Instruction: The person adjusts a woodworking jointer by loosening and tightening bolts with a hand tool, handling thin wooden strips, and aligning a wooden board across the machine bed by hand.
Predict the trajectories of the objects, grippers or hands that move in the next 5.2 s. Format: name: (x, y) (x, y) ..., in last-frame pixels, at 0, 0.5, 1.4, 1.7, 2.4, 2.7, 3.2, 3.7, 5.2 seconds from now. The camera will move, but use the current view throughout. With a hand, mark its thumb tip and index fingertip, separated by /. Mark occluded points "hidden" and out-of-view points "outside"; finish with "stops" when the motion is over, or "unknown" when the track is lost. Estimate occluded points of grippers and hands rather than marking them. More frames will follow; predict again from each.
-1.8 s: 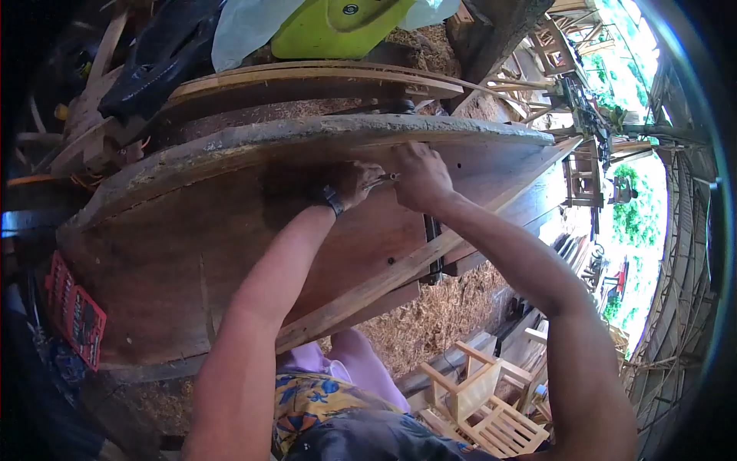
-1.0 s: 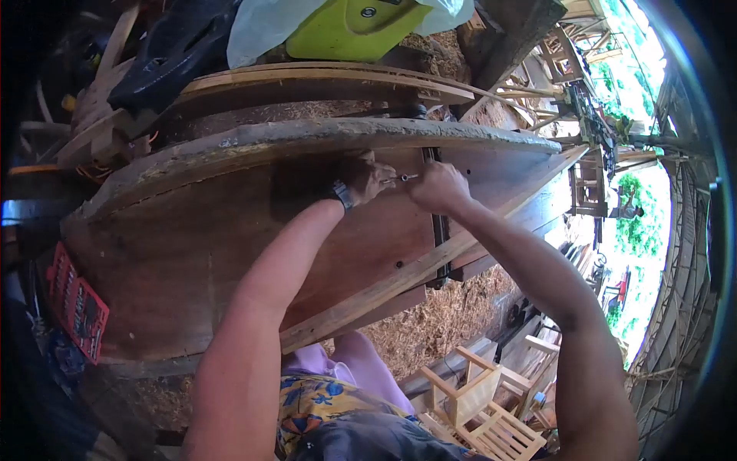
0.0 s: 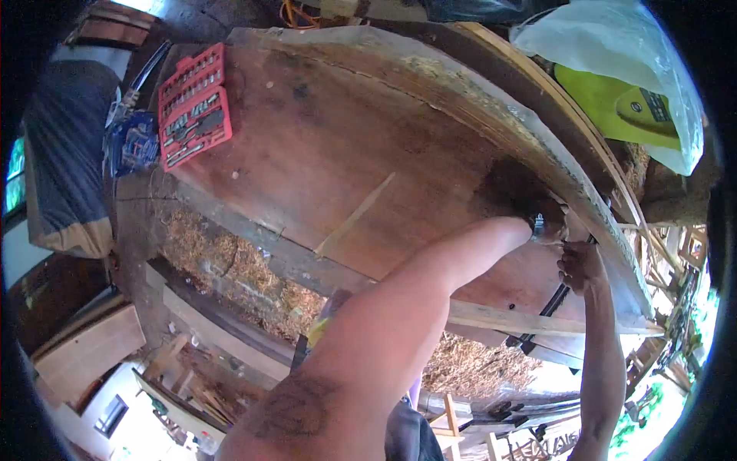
small metal socket wrench: (564, 243) (574, 248) (571, 246) (569, 240) (566, 240) (572, 247) (565, 242) (577, 253) (567, 241)
right hand: (575, 236)/(568, 250) (574, 258)/(583, 268) (577, 243)/(564, 260) (567, 245)/(575, 240) (563, 251)/(566, 248) (578, 256)/(581, 268) (563, 254)/(578, 245) (584, 238)/(565, 262) (564, 255)/(566, 243)

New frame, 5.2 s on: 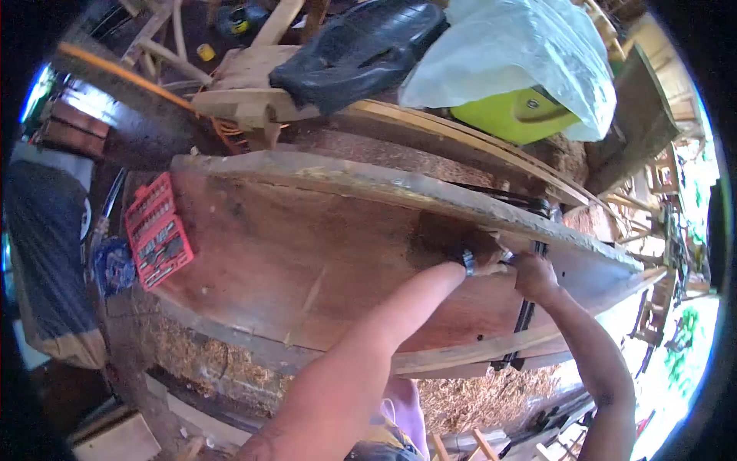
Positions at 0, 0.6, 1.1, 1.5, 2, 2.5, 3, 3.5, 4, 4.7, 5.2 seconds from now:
small metal socket wrench: (510, 259) (511, 253) (513, 253) (516, 254) (518, 254) (519, 256) (520, 258) (520, 260) (519, 255) (524, 255) (527, 255)
right hand: (512, 273)/(511, 261) (514, 268)/(512, 256) (511, 260)/(522, 260) (513, 285)/(508, 258) (518, 271)/(517, 263) (527, 273)/(531, 271) (517, 278)/(512, 269) (519, 274)/(525, 264) (515, 282)/(521, 275) (516, 272)/(522, 256) (521, 276)/(528, 261)

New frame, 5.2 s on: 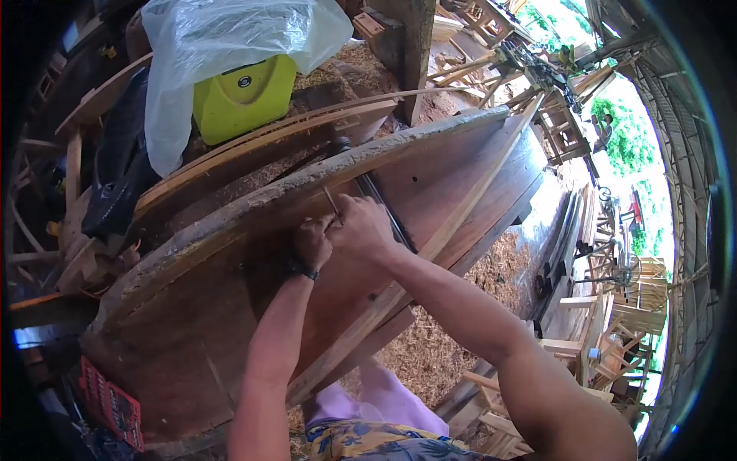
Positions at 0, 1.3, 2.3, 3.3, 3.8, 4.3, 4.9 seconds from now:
small metal socket wrench: (333, 204) (333, 208) (353, 188) (486, 209) (479, 205) stops
left hand: (335, 224)/(333, 217) (333, 224)/(332, 217) (333, 228)/(329, 219) (332, 218)/(323, 226) (335, 218)/(322, 219) (332, 228)/(328, 219) (333, 227)/(321, 227)
right hand: (341, 226)/(341, 207) (350, 203)/(352, 187) (364, 199)/(357, 192) (482, 215)/(483, 208) (469, 214)/(475, 203) stops

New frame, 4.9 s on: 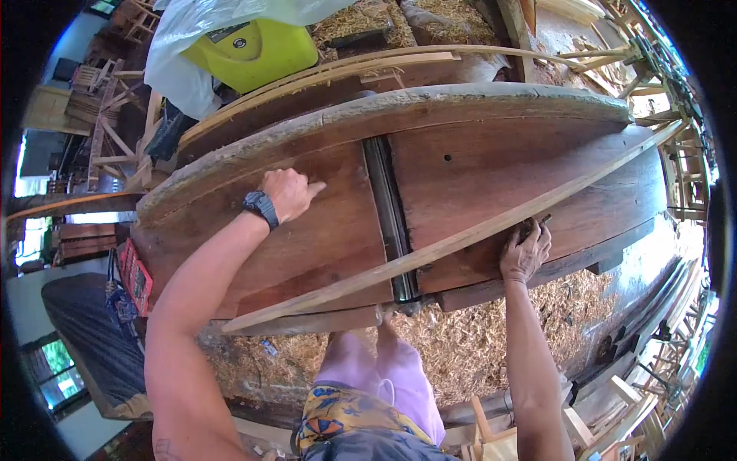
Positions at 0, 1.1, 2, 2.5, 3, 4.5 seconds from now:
left hand: (308, 190)/(298, 187) (323, 182)/(307, 185) (300, 185)/(288, 189) (311, 185)/(301, 187) stops

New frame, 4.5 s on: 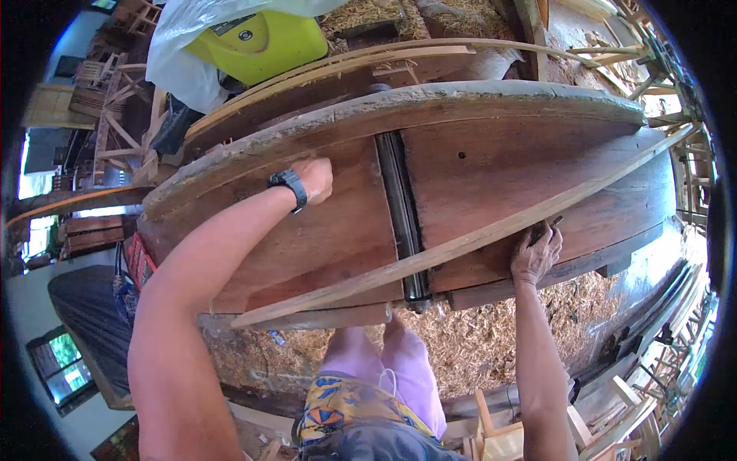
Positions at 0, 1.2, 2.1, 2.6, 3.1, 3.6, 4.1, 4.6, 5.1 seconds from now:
left hand: (324, 185)/(317, 184) (322, 181)/(313, 186) (316, 179)/(305, 183) (321, 185)/(318, 182) (320, 185)/(314, 186) (318, 189)/(310, 192) (319, 191)/(314, 188) (305, 182)/(302, 183) (309, 186)/(305, 185)

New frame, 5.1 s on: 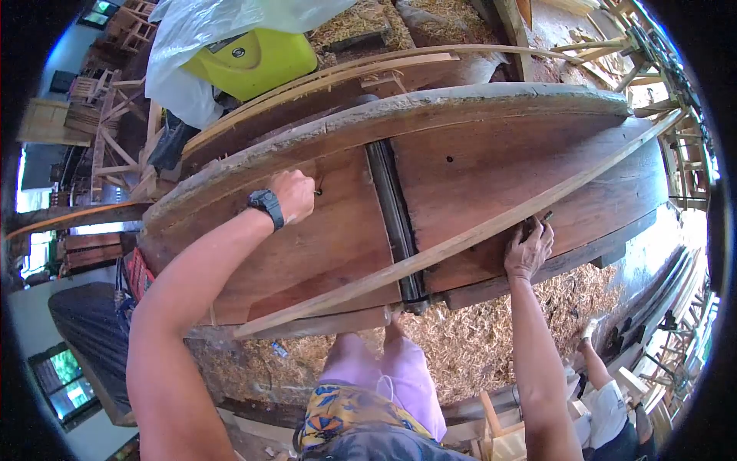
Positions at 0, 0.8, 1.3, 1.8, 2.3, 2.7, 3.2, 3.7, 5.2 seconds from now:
thin metal hex key: (317, 191) hidden hidden hidden (308, 189) (298, 212) (316, 192) hidden hidden
left hand: (305, 195)/(300, 195) (314, 197)/(309, 198) (315, 200)/(310, 201) (314, 201)/(309, 199) (294, 193)/(294, 200) (285, 217)/(285, 223) (305, 193)/(303, 195) (320, 202)/(315, 199) (311, 194)/(306, 194)

